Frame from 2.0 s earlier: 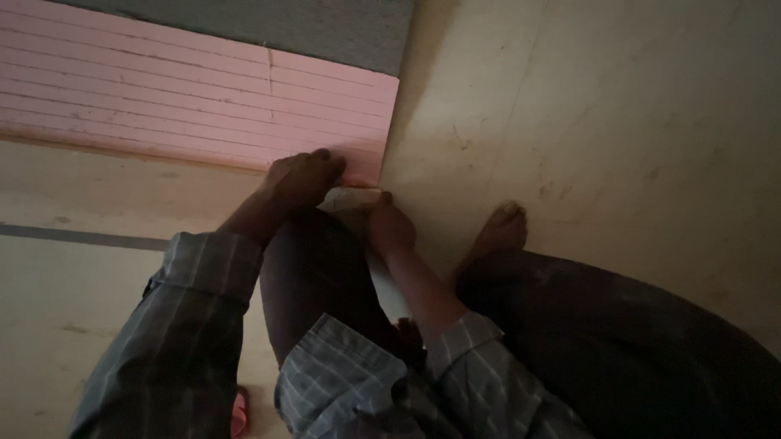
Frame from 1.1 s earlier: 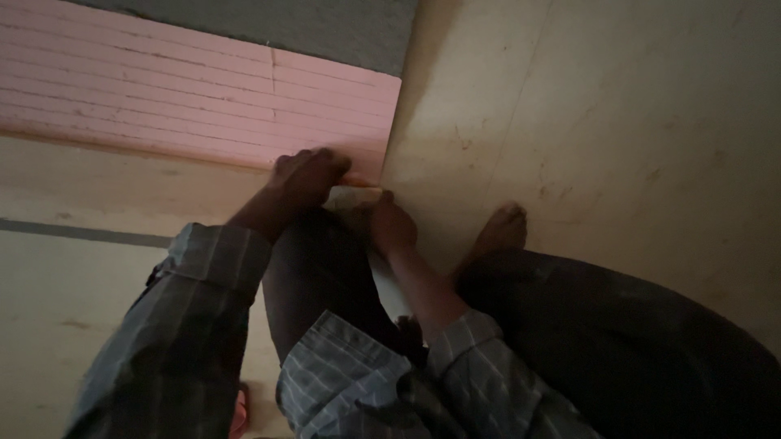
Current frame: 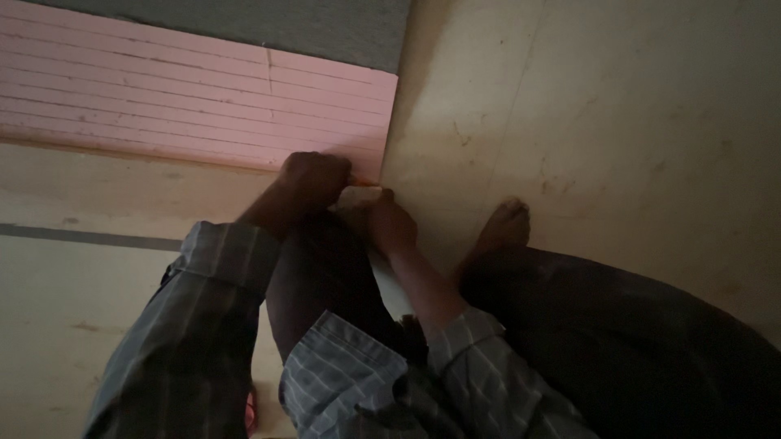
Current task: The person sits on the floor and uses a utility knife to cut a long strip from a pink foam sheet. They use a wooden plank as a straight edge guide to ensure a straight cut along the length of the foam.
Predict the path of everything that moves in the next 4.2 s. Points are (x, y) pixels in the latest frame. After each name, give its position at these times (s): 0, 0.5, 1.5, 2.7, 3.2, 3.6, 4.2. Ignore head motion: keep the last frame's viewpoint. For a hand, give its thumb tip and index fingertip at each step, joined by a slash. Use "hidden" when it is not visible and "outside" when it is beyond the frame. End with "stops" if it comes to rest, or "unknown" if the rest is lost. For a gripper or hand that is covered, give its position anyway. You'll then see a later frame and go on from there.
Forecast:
orange utility knife: (355, 182) (353, 183) (317, 175) (350, 181) (353, 177) stops
left hand: (341, 189)/(339, 176) (334, 185)/(336, 177) (298, 185)/(298, 175) (334, 180)/(334, 178) (336, 185)/(338, 184) (333, 176)/(339, 173) (337, 179)/(340, 172)
right hand: (364, 202)/(387, 200) (374, 202)/(386, 201) (376, 201)/(386, 200) (374, 196)/(384, 196) (372, 199)/(383, 199) (377, 192)/(386, 192) (365, 193)/(389, 192)

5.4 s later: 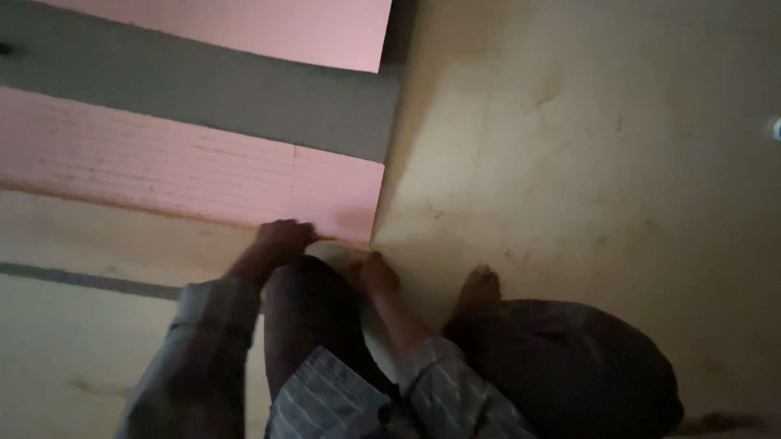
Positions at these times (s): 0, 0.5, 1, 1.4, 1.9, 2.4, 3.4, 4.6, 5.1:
orange utility knife: (320, 237) (350, 245) stops
left hand: (314, 241)/(308, 237) (346, 244)/(337, 238) stops
right hand: (358, 264)/(376, 265) (359, 263)/(373, 265) (380, 208)/(383, 207) (368, 209)/(368, 191) (366, 204)/(366, 189) (361, 203)/(361, 188) (364, 205)/(368, 191) (369, 220)/(366, 206) (365, 217)/(366, 210)

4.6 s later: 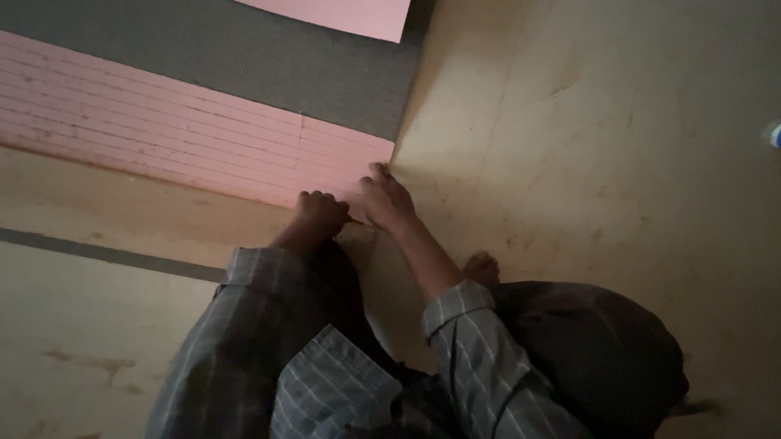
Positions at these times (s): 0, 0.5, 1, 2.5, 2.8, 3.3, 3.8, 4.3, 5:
orange utility knife: (350, 219) (350, 222) (351, 222) (361, 169) (368, 153) (250, 72) (28, 13) (73, 78) (297, 125)
small wooden block: hidden hidden hidden outside outside outside outside (59, 58) (295, 136)
left hand: (347, 220)/(338, 214) (346, 220)/(339, 217) (343, 220)/(341, 215) (268, 212)/(227, 190) (271, 247)/(213, 212) (196, 174)/(145, 185) (196, 173)/(151, 181) (202, 172)/(151, 180) (184, 163)/(122, 167)
right hand: (373, 197)/(370, 182) (369, 194)/(370, 186) (365, 197)/(370, 184) (370, 183)/(374, 180) (376, 168)/(381, 160) (269, 92)/(273, 79) (45, 12)/outside (80, 64)/(73, 61) (315, 139)/(303, 126)

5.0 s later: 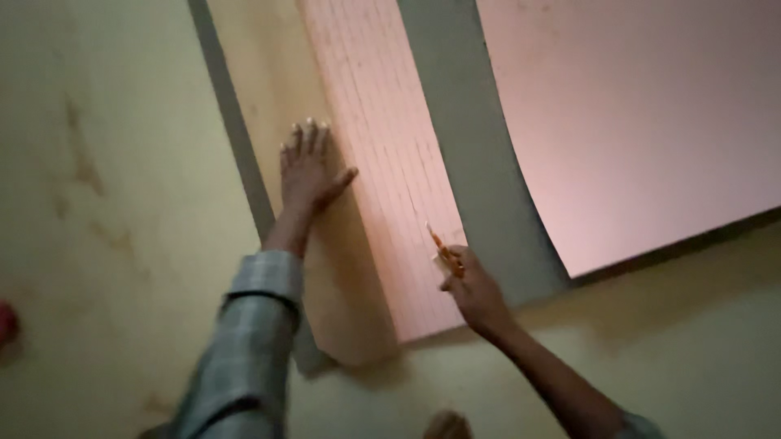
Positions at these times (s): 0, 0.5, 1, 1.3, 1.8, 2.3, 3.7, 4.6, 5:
orange utility knife: (448, 256) (369, 282) (406, 252) (406, 250) (396, 263) (390, 294) (399, 278) (395, 278) (392, 278)
long wooden plank: (299, 146) (273, 208) (240, 233) (245, 243) (256, 258) (254, 252) stops
small wooden block: (441, 262) (364, 298) (397, 267) (398, 264) (389, 269) (381, 298) (352, 321) (357, 315) (357, 313)
left hand: (355, 176)/(321, 129) (279, 312)/(259, 313) (213, 332)/(222, 330) (231, 323)/(227, 327) (246, 326)/(223, 351) (334, 327)/(322, 306) (348, 333)/(344, 305) (354, 328)/(349, 303) (355, 330)/(348, 303)
right hand: (448, 280)/(448, 260) (363, 311)/(358, 294) (396, 272)/(396, 261) (398, 270)/(396, 261) (389, 277)/(398, 269) (380, 305)/(394, 303) (387, 287)/(393, 291) (381, 286)/(384, 289) (379, 288)/(380, 289)

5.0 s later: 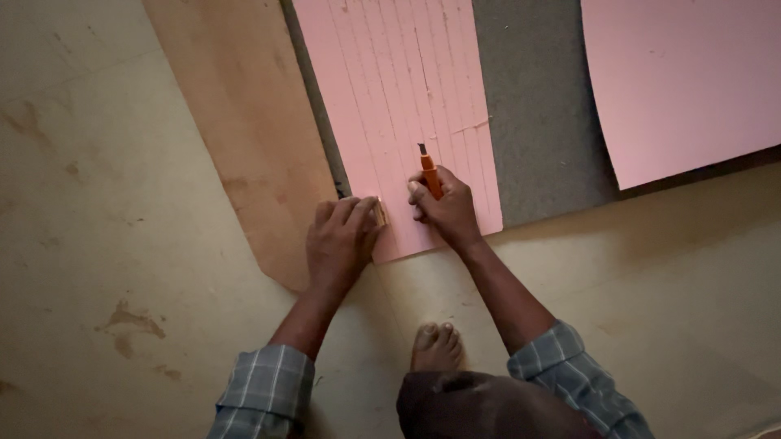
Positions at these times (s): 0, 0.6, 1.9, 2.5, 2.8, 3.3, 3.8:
orange utility knife: (430, 173) (407, 177) (398, 182) stops
long wooden plank: (249, 134) (249, 134) (249, 134) (249, 124) (249, 121) (279, 129) (288, 131)
left hand: (378, 229)/(371, 200) (376, 229)/(373, 199) (376, 227)/(373, 200) (312, 220)/(235, 196) (260, 200)/(229, 208) (278, 208)/(260, 213) (301, 220)/(267, 222)
right hand: (412, 184)/(414, 184) (403, 193)/(405, 187) (384, 207)/(404, 195) stops

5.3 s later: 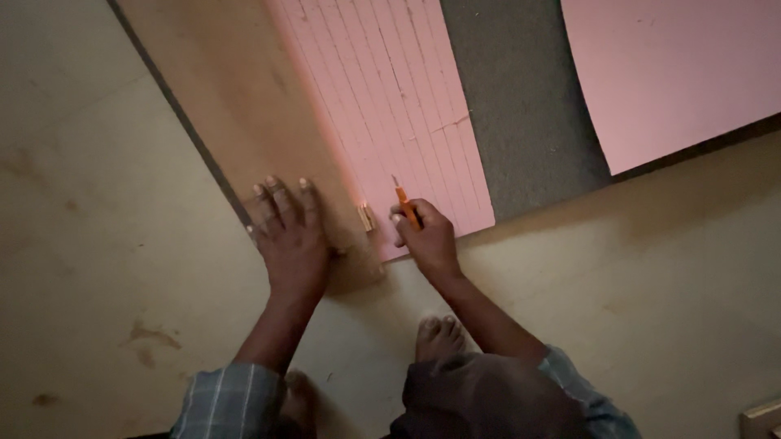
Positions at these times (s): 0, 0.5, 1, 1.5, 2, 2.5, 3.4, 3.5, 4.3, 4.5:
orange utility knife: (406, 205) (384, 205) (380, 203) (394, 201) (383, 206) (385, 203) (373, 204) (374, 205) (372, 215) (412, 194)
left hand: (323, 232)/(302, 182) (340, 249)/(305, 183) (342, 251)/(302, 181) (341, 249)/(302, 182) (339, 249)/(299, 181) (335, 246)/(310, 178) (336, 243)/(310, 173) (333, 239)/(310, 171) (339, 244)/(304, 172) (314, 215)/(294, 163)
right hand: (396, 218)/(396, 213) (377, 213)/(380, 207) (371, 217)/(375, 206) (387, 213)/(381, 198) (378, 218)/(375, 211) (386, 216)/(387, 203) (373, 216)/(375, 207) (371, 221)/(374, 209) (378, 223)/(376, 200) (406, 221)/(411, 182)

